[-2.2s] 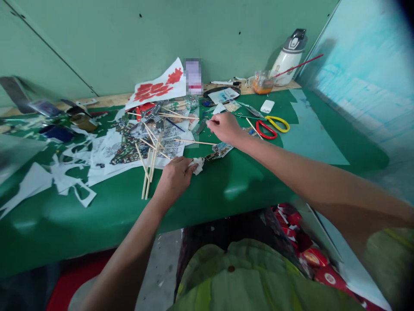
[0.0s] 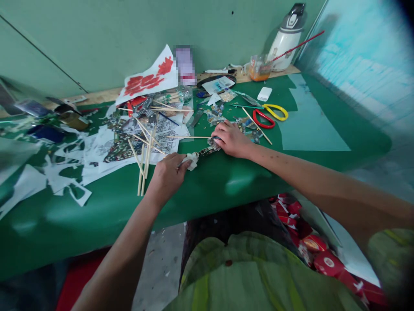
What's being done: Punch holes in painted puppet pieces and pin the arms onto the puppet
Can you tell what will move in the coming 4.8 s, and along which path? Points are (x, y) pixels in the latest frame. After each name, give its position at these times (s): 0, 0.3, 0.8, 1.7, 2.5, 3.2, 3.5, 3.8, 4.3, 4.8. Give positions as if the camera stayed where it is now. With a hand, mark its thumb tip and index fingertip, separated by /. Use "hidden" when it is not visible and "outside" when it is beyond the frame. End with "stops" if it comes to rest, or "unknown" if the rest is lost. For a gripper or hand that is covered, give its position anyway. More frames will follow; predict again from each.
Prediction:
metal hole punch pliers with white wrapped handle: (193, 160) (193, 160) (193, 160) (192, 163) (191, 164) (191, 164) (191, 170) stops
light blue painted puppet piece: (241, 130) (241, 130) (241, 131) (233, 134) stops
left hand: (190, 161)/(190, 163) (190, 161)/(191, 162) (189, 161)/(191, 161) (189, 162)/(190, 163) (188, 169)/(183, 159) (184, 166)/(186, 163) (183, 167)/(186, 164) stops
right hand: (216, 140)/(212, 140) (216, 140)/(212, 138) (217, 139)/(213, 137) (186, 136)/(185, 136) (188, 138)/(186, 138) (185, 129)/(183, 130) (174, 136)/(172, 135) (178, 140)/(177, 140) stops

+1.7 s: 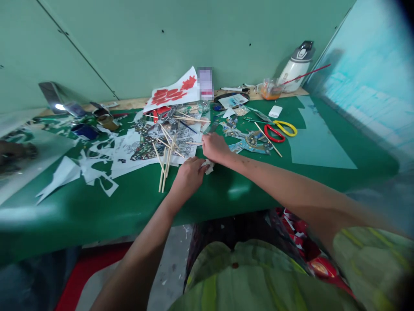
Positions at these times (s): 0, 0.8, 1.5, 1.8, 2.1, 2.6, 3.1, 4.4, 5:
metal hole punch pliers with white wrapped handle: (208, 167) (207, 167) (207, 167) (207, 173) (209, 172) (207, 171) (207, 171) (203, 174) (207, 168)
right hand: (205, 142)/(204, 142) (206, 144)/(204, 144) (207, 136)/(203, 137) (197, 141)/(194, 141) (199, 145)/(196, 145) (200, 145)/(197, 145) (200, 144)/(196, 143) (199, 130)/(189, 102) (233, 102)/(227, 82)

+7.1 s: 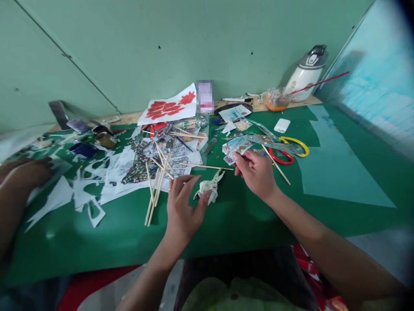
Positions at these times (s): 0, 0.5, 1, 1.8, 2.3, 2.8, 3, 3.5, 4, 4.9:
light blue painted puppet piece: (245, 144) (240, 130) (235, 135) (238, 138) (237, 136) (238, 143) (238, 145) stops
left hand: (209, 189)/(203, 177) (227, 156)/(224, 155) (225, 156)/(223, 157) (224, 156)/(220, 159) (223, 155)/(223, 158) (224, 156)/(225, 157) (225, 157)/(225, 158) (226, 157)/(226, 156) (228, 159)/(227, 159) (227, 159)/(229, 159)
right hand: (236, 156)/(239, 169) (230, 146)/(236, 157) (227, 147)/(228, 154) (226, 151)/(231, 160) (227, 151)/(233, 161) (228, 161)/(230, 164) (229, 162)/(231, 164) (231, 160)/(232, 163) (232, 161)/(233, 163) (232, 154)/(235, 161)

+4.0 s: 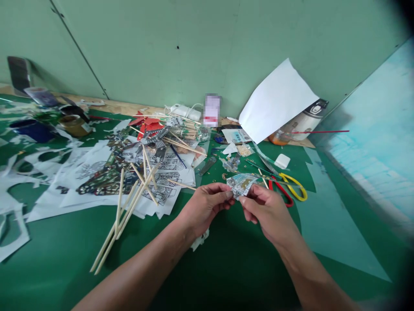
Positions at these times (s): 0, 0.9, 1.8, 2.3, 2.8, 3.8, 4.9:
light blue painted puppet piece: (245, 181) (245, 179) (245, 187) (247, 192) (245, 192) (226, 192) (224, 199)
white paper sheet with red painted shapes: (277, 100) (277, 100) (277, 100) (272, 101) (233, 102) (155, 103) (165, 106)
dark patterned puppet with wooden rods: (120, 159) (120, 159) (120, 159) (120, 159) (120, 159) (120, 159) (129, 160)
left hand: (234, 194)/(233, 193) (233, 195)/(235, 194) (231, 196)/(229, 195) (224, 198)/(226, 190) (225, 201)/(227, 192) (208, 182)/(210, 178) (204, 193)/(211, 194)
right hand: (238, 197)/(238, 199) (240, 189)/(240, 196) (271, 170)/(272, 180) (260, 129)/(263, 131) unknown

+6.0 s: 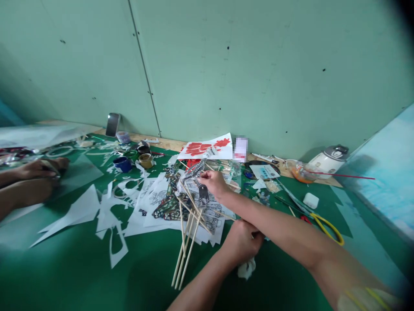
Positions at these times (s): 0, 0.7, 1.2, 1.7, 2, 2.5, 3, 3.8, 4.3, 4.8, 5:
metal hole punch pliers with white wrapped handle: (246, 268) (246, 268) (246, 268) (253, 257) (246, 243) (243, 248) (240, 245) (240, 244) (235, 240) (242, 246) (242, 246)
light blue painted puppet piece: (266, 231) (269, 228) (276, 222) (290, 227) (290, 227) (290, 227) (290, 227) (292, 226) (297, 229) stops
left hand: (258, 237)/(262, 245) (258, 227)/(262, 235) (245, 227)/(246, 227) (255, 266)/(254, 259) (246, 248)/(249, 236) (248, 253)/(248, 247) (241, 249)/(237, 241) (241, 247)/(237, 240) (239, 243)/(233, 238) (245, 248)/(239, 246) (245, 249)/(239, 245)
right hand: (197, 179)/(198, 179) (225, 160)/(222, 163) (285, 228)/(282, 230) (267, 252)/(253, 244) (258, 238)/(248, 235) (260, 240)/(252, 239) (258, 242)/(250, 239) (274, 240)/(272, 232) (279, 236)/(273, 239) (281, 242)/(273, 246) (282, 241)/(273, 245)

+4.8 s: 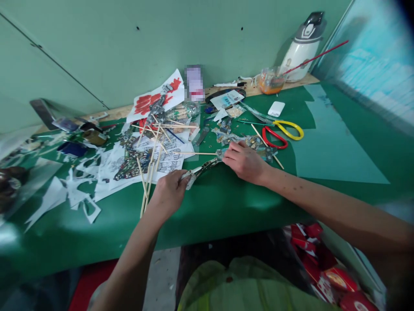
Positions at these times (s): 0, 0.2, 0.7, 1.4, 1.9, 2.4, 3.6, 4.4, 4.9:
left hand: (189, 176)/(191, 177) (189, 177)/(190, 176) (184, 175)/(187, 177) (188, 177)/(191, 176) (190, 179)/(192, 179) (190, 180)/(192, 182) (191, 182)/(195, 181) (190, 186)/(192, 185) (190, 187)/(195, 186)
right hand: (228, 160)/(226, 166) (229, 159)/(226, 166) (230, 158)/(226, 165) (227, 162)/(227, 168) (228, 162)/(228, 167) (228, 164)/(227, 167) (189, 155)/(187, 153) (191, 158)/(189, 155) (191, 157)/(190, 155)

